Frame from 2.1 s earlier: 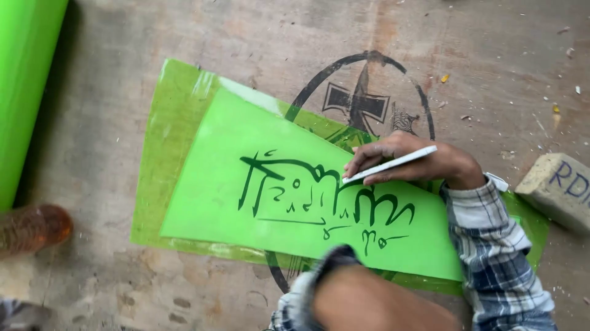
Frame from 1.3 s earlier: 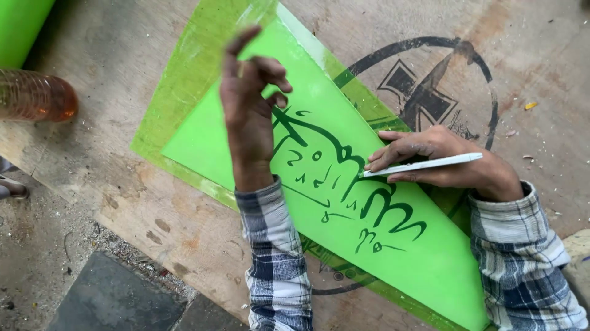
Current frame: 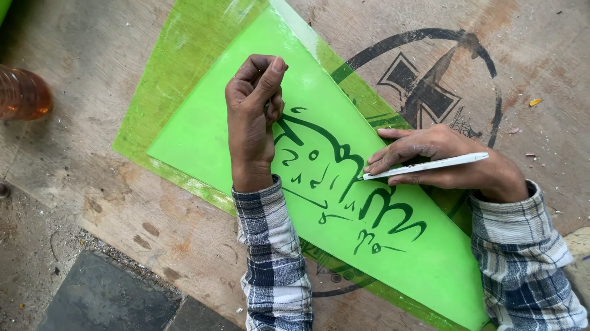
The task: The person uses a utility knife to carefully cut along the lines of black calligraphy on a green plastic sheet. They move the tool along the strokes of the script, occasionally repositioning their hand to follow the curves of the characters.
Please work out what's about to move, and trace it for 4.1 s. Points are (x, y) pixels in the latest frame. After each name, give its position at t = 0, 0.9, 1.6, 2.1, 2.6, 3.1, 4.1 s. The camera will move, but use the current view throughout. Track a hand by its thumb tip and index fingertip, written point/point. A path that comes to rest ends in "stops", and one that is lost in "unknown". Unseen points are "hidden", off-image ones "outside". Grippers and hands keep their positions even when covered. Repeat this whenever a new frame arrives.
white utility knife: (426, 166) (434, 173) (448, 180) (460, 192) (463, 209) (462, 224) (450, 228)
left hand: (278, 62)/(281, 69) (286, 63)/(288, 72) (285, 61)/(287, 74) (286, 60)/(289, 72) stops
right hand: (391, 183)/(377, 174) (399, 188)/(382, 175) (409, 191)/(396, 175) (418, 196)/(409, 176) (422, 200)/(416, 179) (423, 207)/(423, 190) (412, 211)/(416, 188)

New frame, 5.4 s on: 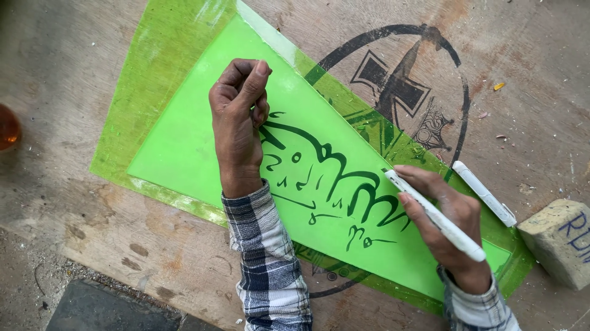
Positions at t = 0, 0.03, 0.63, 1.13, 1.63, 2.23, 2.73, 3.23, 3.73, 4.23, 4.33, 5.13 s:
white utility knife: (434, 214) (430, 216) (395, 192) (392, 193) (387, 203) (377, 212) (372, 217) (371, 221) (372, 224) (402, 196) (405, 192) (404, 189)
right hand: (399, 193)/(399, 176) (398, 192)/(398, 175) (359, 179)/(358, 155) (358, 180)/(356, 155) (358, 184)/(358, 159) (352, 187)/(359, 165) (351, 191)/(358, 171) (348, 194)/(355, 176) (349, 196)/(356, 178) (367, 189)/(362, 165) (370, 192)/(357, 169) (369, 194)/(353, 172)

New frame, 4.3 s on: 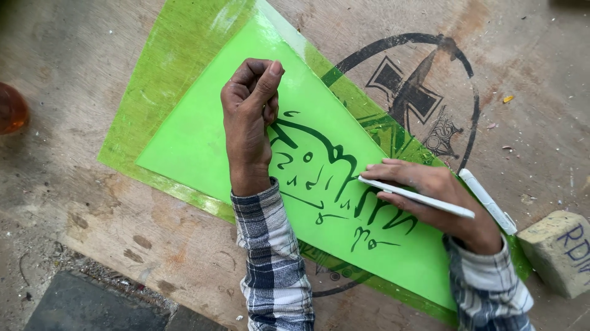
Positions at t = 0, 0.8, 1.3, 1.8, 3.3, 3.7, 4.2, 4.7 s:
white utility knife: (416, 197) (416, 193) (416, 180) (412, 160) (413, 153) (418, 156) (420, 164) (421, 174)
right hand: (381, 195)/(369, 172) (381, 197)/(365, 175) (383, 188)/(365, 170) (375, 169)/(358, 145) (379, 169)/(355, 150) (384, 169)/(364, 150) (382, 173)/(368, 151) (383, 175)/(372, 151)

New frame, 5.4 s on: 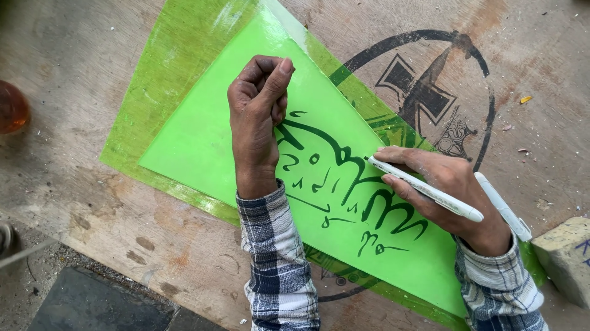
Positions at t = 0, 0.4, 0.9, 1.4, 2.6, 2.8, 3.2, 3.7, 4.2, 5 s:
white utility knife: (426, 188) (426, 189) (421, 197) (421, 190) (398, 140) (398, 141) (398, 142) (403, 143) (407, 147) (417, 160)
right hand: (387, 178)/(382, 155) (387, 177)/(382, 154) (384, 184)/(379, 161) (379, 178)/(373, 151) (369, 166)/(350, 156) (367, 168)/(349, 156) (365, 168)/(348, 157) (370, 168)/(355, 159) (373, 169)/(356, 155) (377, 174)/(367, 157)

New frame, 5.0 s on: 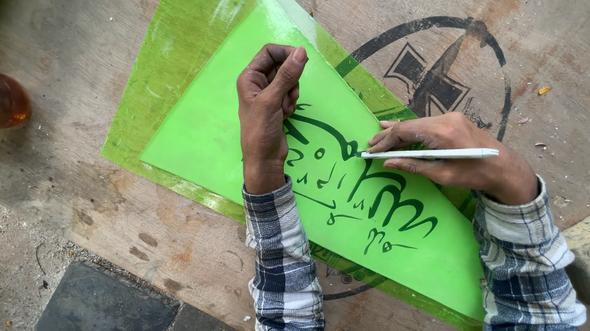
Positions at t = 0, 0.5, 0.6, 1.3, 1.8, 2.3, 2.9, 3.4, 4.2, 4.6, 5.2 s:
white utility knife: (429, 154) (432, 164) (432, 165) (432, 170) (400, 166) (395, 168) (388, 176) (390, 180) (394, 186) (401, 184) (410, 174)
right hand: (386, 168)/(375, 150) (389, 172)/(381, 147) (391, 171)/(382, 143) (387, 171)/(385, 150) (360, 160)/(349, 135) (356, 160)/(348, 134) (352, 166)/(348, 138) (353, 168)/(351, 143) (357, 175)/(356, 150) (362, 181)/(356, 153) (370, 180)/(354, 154)

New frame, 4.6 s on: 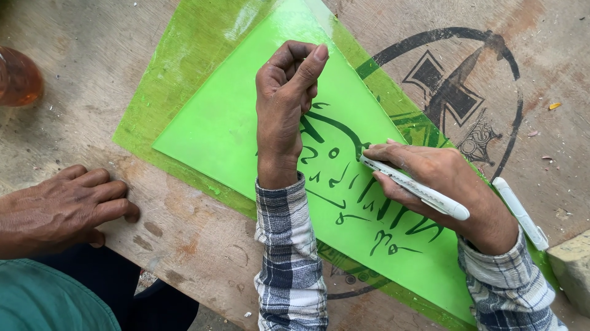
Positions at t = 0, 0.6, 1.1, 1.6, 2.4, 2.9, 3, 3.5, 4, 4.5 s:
white utility knife: (414, 187) (424, 177) (423, 164) (419, 135) (363, 114) (360, 115) (359, 116) (358, 118) (361, 117) (367, 116)
left hand: (323, 53)/(322, 59) (323, 52)/(322, 60) (322, 52)/(320, 60) (321, 52)/(321, 60) (230, 48)/(244, 52) stops
right hand: (375, 181)/(370, 154) (383, 181)/(368, 155) (387, 176)/(362, 157) (378, 159)/(355, 143) (325, 123)/(312, 101) (324, 127)/(307, 103) (322, 126)/(307, 103) (322, 126)/(306, 104) (327, 128)/(307, 104) (333, 128)/(311, 105)

